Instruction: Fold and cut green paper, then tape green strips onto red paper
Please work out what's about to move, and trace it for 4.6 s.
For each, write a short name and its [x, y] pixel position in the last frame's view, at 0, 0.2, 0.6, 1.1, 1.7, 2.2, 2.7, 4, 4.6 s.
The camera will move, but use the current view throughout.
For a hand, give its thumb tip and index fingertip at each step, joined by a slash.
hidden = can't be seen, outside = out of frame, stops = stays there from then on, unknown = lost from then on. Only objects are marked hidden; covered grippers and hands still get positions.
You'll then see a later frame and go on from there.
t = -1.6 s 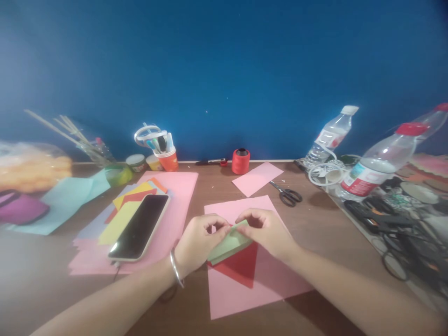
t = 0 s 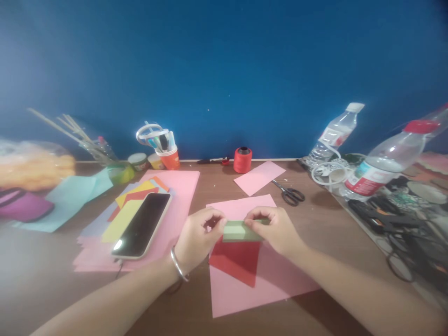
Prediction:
light green folded paper: [240, 231] [239, 233] [240, 233] [240, 239] [246, 246] [246, 254] [243, 236] [238, 219] [236, 215]
left hand: [223, 221]/[226, 226] [228, 222]/[231, 222] [222, 215]/[229, 219] [231, 227]/[232, 232] [232, 225]/[234, 226] [233, 225]/[233, 228] [227, 220]/[229, 219] [223, 217]/[223, 216] [222, 213]/[221, 208]
right hand: [248, 221]/[247, 226] [245, 220]/[244, 226] [245, 220]/[244, 226] [241, 228]/[241, 233] [240, 226]/[236, 228] [238, 223]/[239, 229] [241, 222]/[242, 218] [250, 213]/[247, 209] [252, 210]/[248, 208]

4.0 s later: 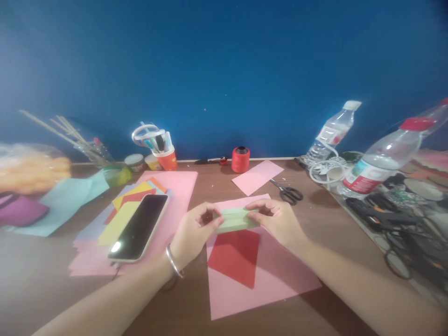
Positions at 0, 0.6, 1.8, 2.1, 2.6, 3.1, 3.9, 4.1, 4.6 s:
light green folded paper: [236, 219] [234, 216] [235, 236] [235, 237] [239, 228] [232, 223] [231, 234] [232, 232] [235, 223]
left hand: [221, 219]/[220, 217] [219, 214]/[219, 209] [229, 227]/[230, 226] [228, 227]/[230, 230] [224, 219]/[226, 211] [221, 216]/[222, 220] [227, 226]/[227, 224] [226, 223]/[225, 220] [220, 217]/[219, 214]
right hand: [247, 214]/[245, 210] [250, 210]/[246, 208] [238, 225]/[234, 232] [240, 227]/[238, 232] [244, 219]/[243, 224] [248, 209]/[248, 215] [239, 223]/[235, 222] [239, 220]/[238, 226] [247, 209]/[246, 209]

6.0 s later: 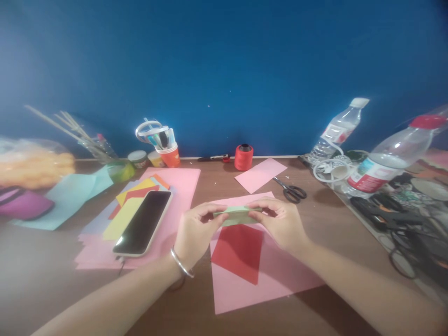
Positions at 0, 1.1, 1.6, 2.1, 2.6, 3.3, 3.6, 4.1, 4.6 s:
light green folded paper: [238, 216] [237, 225] [237, 222] [238, 221] [235, 224] [237, 223] [242, 223] [238, 222] [233, 226]
left hand: [225, 215]/[226, 209] [228, 216]/[230, 221] [225, 212]/[227, 221] [230, 219]/[228, 217] [229, 220]/[230, 220] [234, 225]/[236, 221] [230, 223]/[236, 229] stops
right hand: [249, 213]/[247, 207] [248, 214]/[245, 218] [250, 210]/[248, 216] [249, 215]/[247, 217] [248, 219]/[241, 220] [240, 223]/[235, 223] [241, 222]/[237, 224] [241, 225]/[241, 217] [240, 224]/[238, 226]

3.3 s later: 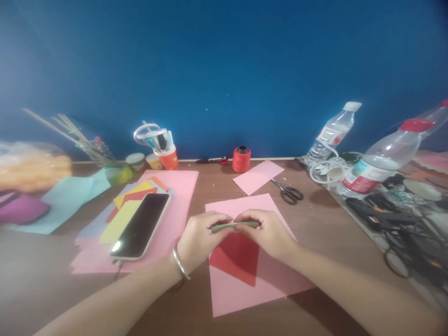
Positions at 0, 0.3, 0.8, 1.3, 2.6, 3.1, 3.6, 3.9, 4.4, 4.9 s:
light green folded paper: [234, 225] [240, 225] [236, 224] [231, 228] [238, 227] [235, 219] [235, 214] [235, 218] [235, 223] [239, 227]
left hand: [232, 227]/[234, 223] [229, 225]/[234, 231] [228, 226]/[234, 225] [230, 226]/[233, 228] [229, 230]/[234, 232] [226, 219]/[228, 217] [225, 218]/[224, 214] [224, 216]/[226, 218] [231, 224]/[233, 222] [234, 227]/[232, 229]
right hand: [237, 225]/[233, 225] [239, 224]/[235, 226] [239, 227]/[239, 219] [238, 225]/[236, 228] [244, 216]/[243, 216] [243, 220]/[244, 214] [245, 216]/[245, 211] [244, 218]/[243, 214] [240, 224]/[235, 228] [239, 226]/[236, 233]

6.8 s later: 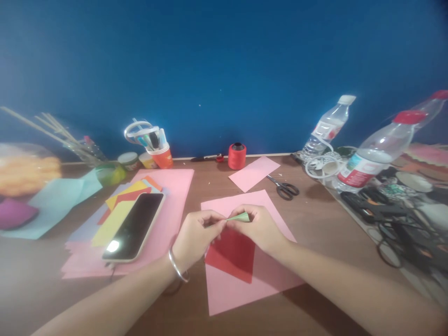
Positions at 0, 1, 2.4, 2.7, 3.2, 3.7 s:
light green folded paper: [238, 217] [241, 218] [229, 227] [228, 229] [227, 228] [235, 226]
left hand: [225, 222]/[228, 225] [227, 223]/[228, 227] [226, 225]/[227, 231] [228, 231]/[230, 229] [227, 229]/[226, 230] [220, 221]/[229, 222]
right hand: [229, 223]/[230, 221] [230, 219]/[232, 223] [235, 225]/[233, 230] [235, 228]/[235, 234] [236, 229]/[236, 236] [238, 224]/[236, 232]

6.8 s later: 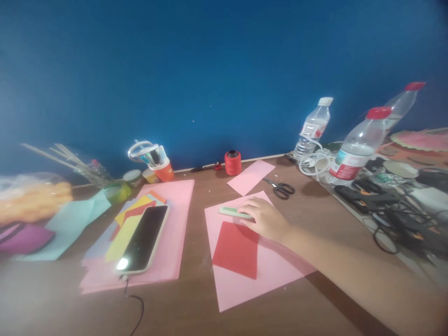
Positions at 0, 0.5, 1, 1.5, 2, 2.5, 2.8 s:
light green folded paper: [235, 213] [236, 210] [237, 210] [229, 213] [235, 221] stops
right hand: [241, 219]/[238, 217] [246, 214]/[240, 212] [245, 209]/[242, 210] [236, 219]/[236, 219] [239, 213]/[240, 227] [237, 218]/[238, 225] [237, 221]/[238, 222]

